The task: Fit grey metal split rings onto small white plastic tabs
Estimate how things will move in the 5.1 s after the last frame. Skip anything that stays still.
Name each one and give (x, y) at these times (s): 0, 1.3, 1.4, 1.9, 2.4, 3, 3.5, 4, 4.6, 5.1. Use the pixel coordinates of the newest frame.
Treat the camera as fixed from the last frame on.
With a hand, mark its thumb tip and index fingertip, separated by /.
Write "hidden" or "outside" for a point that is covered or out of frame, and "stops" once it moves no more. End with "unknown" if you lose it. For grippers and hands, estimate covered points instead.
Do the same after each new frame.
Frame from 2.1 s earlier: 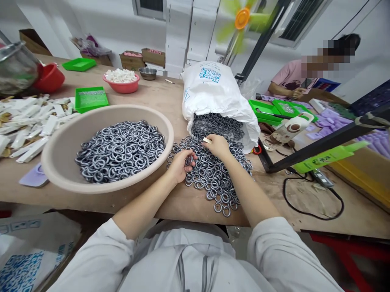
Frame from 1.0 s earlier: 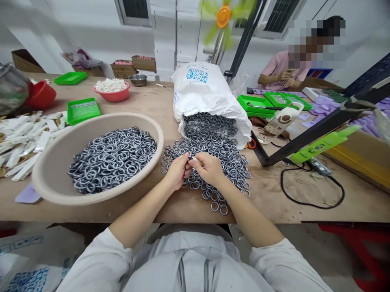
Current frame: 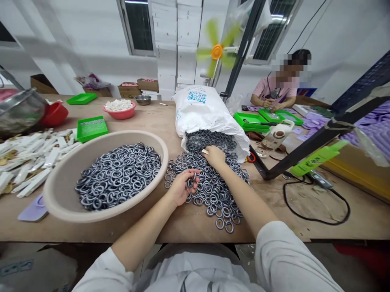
small white plastic tab: (205, 152) (204, 176) (204, 175) (205, 173) (205, 174) (205, 175) (204, 175) (205, 175) (215, 168) (219, 180)
handful of grey rings: (191, 182) (193, 181) (193, 181) (195, 179) (195, 179) (195, 181) (194, 181) (195, 179) (198, 184) (207, 185)
left hand: (196, 173)/(198, 173) (200, 171)/(194, 177) (200, 171)/(194, 178) (201, 171)/(194, 179) (200, 171)/(195, 179) (201, 171)/(194, 180) (201, 171)/(194, 179) (201, 172)/(195, 180) (204, 172)/(198, 183) (212, 178)/(206, 187)
right hand: (202, 154)/(204, 154) (194, 177)/(193, 171) (194, 177)/(193, 171) (195, 177)/(194, 173) (194, 176)/(193, 172) (195, 175)/(192, 171) (195, 175)/(192, 171) (195, 175)/(192, 172) (206, 169)/(211, 178) (206, 181)/(205, 178)

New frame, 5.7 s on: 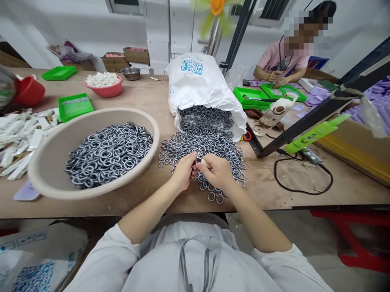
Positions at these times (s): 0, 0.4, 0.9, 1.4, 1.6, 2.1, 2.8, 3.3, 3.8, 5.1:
small white plastic tab: (205, 163) (206, 159) (208, 146) (198, 142) (208, 145) (215, 157) (205, 159) (197, 153) (201, 160) (201, 150)
handful of grey rings: hidden hidden hidden hidden hidden (202, 156) (198, 157) (192, 155) (191, 156) (189, 156)
left hand: (199, 151)/(195, 162) (201, 154)/(196, 164) (200, 158)/(196, 170) (122, 149)/(116, 136) (164, 156)/(166, 148) (204, 155)/(200, 161) (200, 151)/(197, 162) (194, 147)/(194, 157) (192, 146)/(189, 157) (192, 146)/(189, 155)
right hand: (197, 163)/(204, 169) (201, 157)/(209, 166) (198, 147)/(202, 155) (195, 144)/(199, 147) (200, 146)/(203, 152) (206, 153)/(206, 157) (195, 159)/(195, 154) (191, 155)/(193, 152) (194, 157)/(199, 165) (188, 156)/(194, 153)

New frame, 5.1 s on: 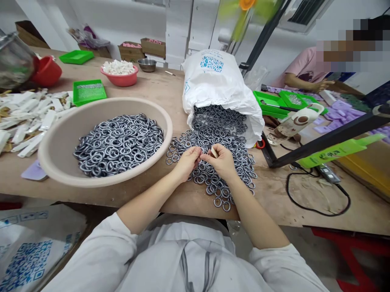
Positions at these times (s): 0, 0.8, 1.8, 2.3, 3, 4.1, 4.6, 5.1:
small white plastic tab: (214, 152) (210, 160) (219, 150) (219, 148) (220, 147) (216, 151) (214, 151) (213, 153)
handful of grey rings: (200, 157) (199, 156) (201, 160) (195, 161) (197, 164) (202, 160) (204, 154) (204, 151)
left hand: (205, 146)/(200, 155) (206, 147)/(197, 157) (209, 154)/(207, 154) (200, 152)/(200, 156) (207, 154)/(200, 158) (212, 154)/(202, 158) (211, 155)/(203, 156) (208, 154)/(200, 157)
right hand: (200, 156)/(206, 154) (201, 156)/(208, 164) (217, 151)/(218, 149) (217, 148)/(216, 146) (215, 145)/(215, 151) (208, 148)/(207, 153) (206, 150)/(208, 157) (204, 153)/(202, 148)

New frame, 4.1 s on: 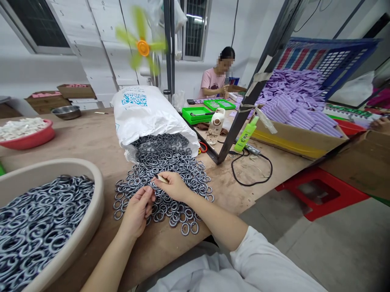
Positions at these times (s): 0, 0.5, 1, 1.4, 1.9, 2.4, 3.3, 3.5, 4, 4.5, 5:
small white plastic tab: (163, 179) (161, 180) (160, 183) (159, 187) (162, 175) (165, 179) (159, 194) (159, 194) (160, 184) (166, 160) (156, 175)
handful of grey rings: (150, 197) (150, 190) (150, 187) (149, 190) (140, 192) hidden hidden hidden hidden hidden hidden
left hand: (154, 188)/(152, 193) (155, 189)/(153, 190) (153, 188)/(150, 193) (153, 189)/(149, 195) (144, 188)/(146, 187) (79, 202)/(76, 196) (143, 184)/(147, 200) (143, 184)/(146, 201) (147, 187)/(146, 204) (151, 189)/(157, 194) (144, 185)/(150, 188)
right hand: (152, 182)/(155, 186) (151, 184)/(158, 188) (148, 189)/(148, 183) (149, 200)/(147, 187) (153, 186)/(157, 176) (153, 188)/(154, 178) (149, 195)/(156, 199) (147, 196)/(155, 200) (153, 182)/(164, 190) (158, 166)/(164, 167) (148, 176)/(153, 181)

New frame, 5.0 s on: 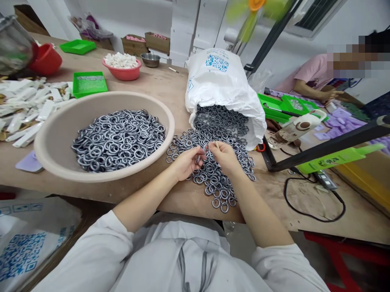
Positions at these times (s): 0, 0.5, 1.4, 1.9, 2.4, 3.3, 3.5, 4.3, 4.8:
small white plastic tab: (214, 144) (214, 155) (209, 162) (226, 141) (212, 139) (212, 150) (211, 152) (225, 144) (208, 140)
handful of grey rings: (198, 158) (203, 159) (199, 158) (200, 163) (189, 155) (199, 162) (204, 155) (204, 165) (186, 154)
left hand: (202, 147)/(205, 153) (207, 149)/(204, 159) (203, 145)/(197, 161) (205, 146)/(200, 162) (193, 147)/(198, 146) (210, 152)/(201, 158) (209, 150)/(200, 159) (210, 151)/(203, 163) (191, 145)/(194, 146)
right hand: (209, 142)/(207, 148) (203, 153)/(206, 157) (202, 158)/(205, 166) (219, 140)/(221, 153) (206, 140)/(206, 145) (204, 150)/(204, 154) (203, 151)/(204, 153) (218, 143)/(220, 155) (205, 142)/(207, 144)

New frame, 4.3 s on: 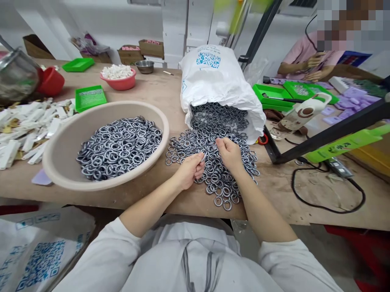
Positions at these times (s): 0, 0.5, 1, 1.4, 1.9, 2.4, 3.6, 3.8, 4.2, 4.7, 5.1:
small white plastic tab: (221, 141) (206, 138) (209, 140) (206, 151) (207, 159) (207, 138) (215, 155) (215, 153) (215, 154) (210, 156) (210, 156)
handful of grey rings: (200, 164) (184, 154) (187, 155) (198, 155) (194, 159) (195, 164) (200, 158) stops
left hand: (205, 150)/(200, 162) (187, 146)/(191, 146) (194, 143)/(192, 148) (201, 147)/(198, 158) (198, 145)/(195, 158) (203, 150)/(202, 160) (205, 151)/(201, 158) unknown
right hand: (214, 141)/(218, 153) (203, 140)/(206, 143) (200, 143)/(203, 149) (197, 153)/(199, 148) (196, 158)/(204, 164) (202, 137)/(206, 143) (203, 159)/(209, 160) (204, 156)/(208, 159) (207, 156)/(202, 156) (198, 162)/(198, 153) (201, 161)/(197, 155)

